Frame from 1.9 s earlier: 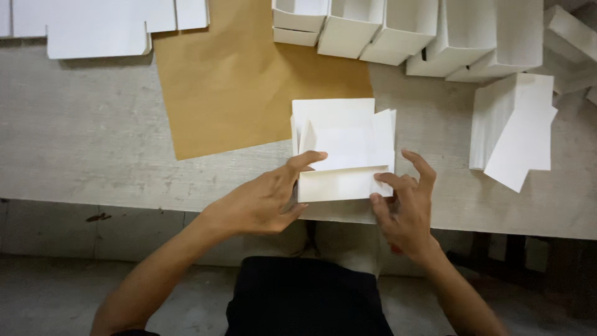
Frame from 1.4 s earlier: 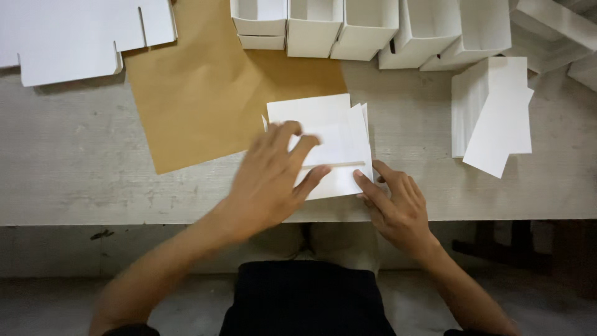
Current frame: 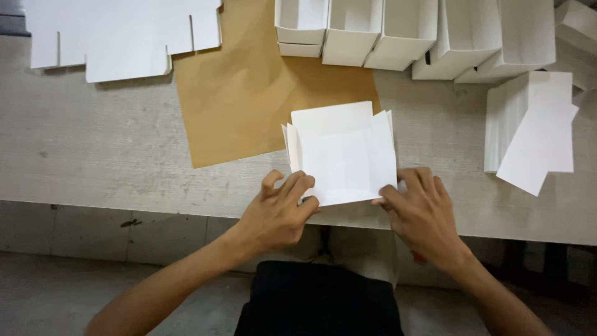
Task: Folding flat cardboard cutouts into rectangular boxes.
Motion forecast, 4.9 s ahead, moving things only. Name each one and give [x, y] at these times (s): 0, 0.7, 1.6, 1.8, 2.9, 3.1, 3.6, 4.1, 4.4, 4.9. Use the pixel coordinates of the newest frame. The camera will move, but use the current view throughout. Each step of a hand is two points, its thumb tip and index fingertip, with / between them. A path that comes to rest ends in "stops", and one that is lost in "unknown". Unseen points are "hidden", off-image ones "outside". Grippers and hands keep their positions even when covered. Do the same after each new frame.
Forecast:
white cardboard box: [340, 157] [347, 169] [349, 174] [350, 175] [325, 172] [325, 173] [323, 174] [325, 171] [343, 164] [357, 182]
left hand: [320, 216]/[308, 214] [298, 205]/[291, 202] [300, 215]/[313, 203] [301, 214]/[312, 205] [329, 257]/[325, 216] [345, 257]/[323, 221] [335, 244]/[323, 232] [323, 241]/[313, 236] [298, 217]/[302, 205] [310, 219]/[315, 220]
right hand: [379, 202]/[387, 199] [350, 234]/[366, 232] [365, 238]/[347, 229] [366, 235]/[347, 234] [353, 228]/[346, 222] [351, 228]/[346, 222] [350, 231]/[341, 223] [362, 218]/[348, 208] [370, 229]/[372, 209] [347, 247]/[342, 234]

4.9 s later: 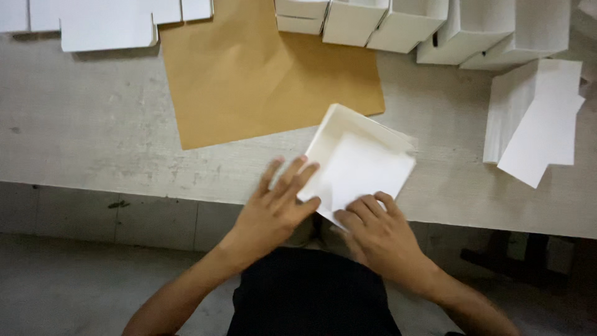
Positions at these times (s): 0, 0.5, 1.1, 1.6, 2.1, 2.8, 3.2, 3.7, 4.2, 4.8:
white cardboard box: [356, 168] [357, 172] [339, 203] [341, 195] [339, 191] [339, 176] [339, 173] [339, 173] [337, 179] [328, 173]
left hand: [307, 206]/[312, 207] [326, 220]/[313, 201] [300, 214]/[293, 210] [314, 206]/[313, 196] [300, 205]/[324, 199] [304, 210]/[317, 199] [311, 193]/[310, 170] [307, 215]/[293, 188] [319, 204]/[304, 206] [325, 201]/[323, 198]
right hand: [343, 234]/[339, 222] [338, 213]/[333, 200] [402, 217]/[371, 192] [355, 193]/[376, 192] [369, 200]/[357, 199] [372, 199]/[360, 195] [369, 190]/[386, 162] [365, 202]/[380, 186] [362, 206]/[378, 199] [355, 222]/[347, 214]

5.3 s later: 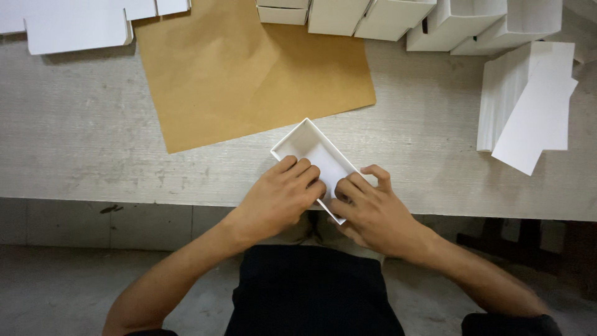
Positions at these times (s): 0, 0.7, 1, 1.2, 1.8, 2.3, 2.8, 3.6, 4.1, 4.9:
white cardboard box: [321, 170] [330, 174] [337, 167] [338, 167] [339, 167] [353, 189] [383, 186] [377, 185] [373, 187] [574, 30]
white rectangular insert card: [534, 122] [534, 122] [534, 122] [534, 122] [534, 122] [538, 109] [384, 191] [377, 187] [372, 193] [586, 20]
left hand: [313, 198]/[314, 195] [299, 206]/[305, 205] [308, 216]/[311, 206] [326, 220]/[312, 203] [312, 210]/[303, 214] [312, 172]/[327, 163] [331, 152]/[344, 134] [349, 152]/[356, 145] [354, 142]/[356, 147] [374, 133]/[372, 122]
right hand: [338, 224]/[344, 217] [380, 192]/[373, 191] [340, 209]/[340, 200] [338, 205]/[341, 199] [335, 208]/[330, 198] [516, 158]/[511, 145] [394, 241]/[388, 232] [346, 252]/[361, 209] [349, 240]/[369, 232] [520, 101]/[528, 83]

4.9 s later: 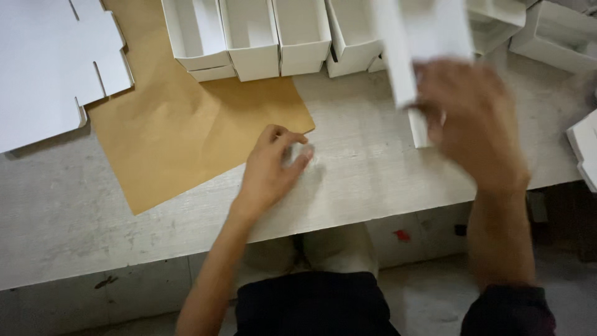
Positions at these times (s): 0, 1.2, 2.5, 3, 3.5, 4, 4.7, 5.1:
white cardboard box: [424, 47] [407, 44] stops
bunch of flat white cardboard cutouts: [42, 61] [19, 122] [226, 231] [278, 183] [279, 187] [280, 185] [288, 184] [286, 183]
left hand: [310, 157]/[307, 148] [93, 137]/[72, 126] [233, 162]/[235, 155] [251, 125]/[244, 101] [225, 282]/[195, 252] [211, 267]/[204, 258] [207, 266]/[207, 258] [213, 269]/[204, 256]
right hand: [413, 106]/[410, 92] [327, 193]/[330, 158] [341, 186]/[334, 160] [359, 167]/[383, 126] [375, 216]/[390, 198] [381, 232]/[383, 205] [390, 233]/[396, 224] [392, 234]/[400, 224]

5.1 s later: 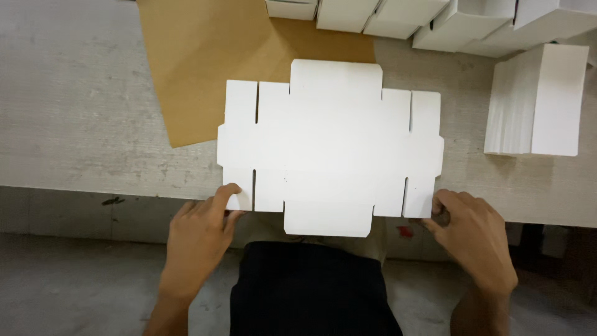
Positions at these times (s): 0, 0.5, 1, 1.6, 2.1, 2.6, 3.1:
left hand: [242, 217]/[236, 201] [194, 164]/[168, 144] [228, 133]/[196, 109] [316, 254]/[325, 185] [323, 242]/[331, 196] [293, 197]/[312, 178] [304, 162]/[291, 113]
right hand: [428, 230]/[443, 222] [445, 179]/[465, 154] [429, 147]/[442, 143] [359, 246]/[360, 193] [367, 242]/[365, 192] [388, 189]/[370, 181] [360, 164]/[392, 148]

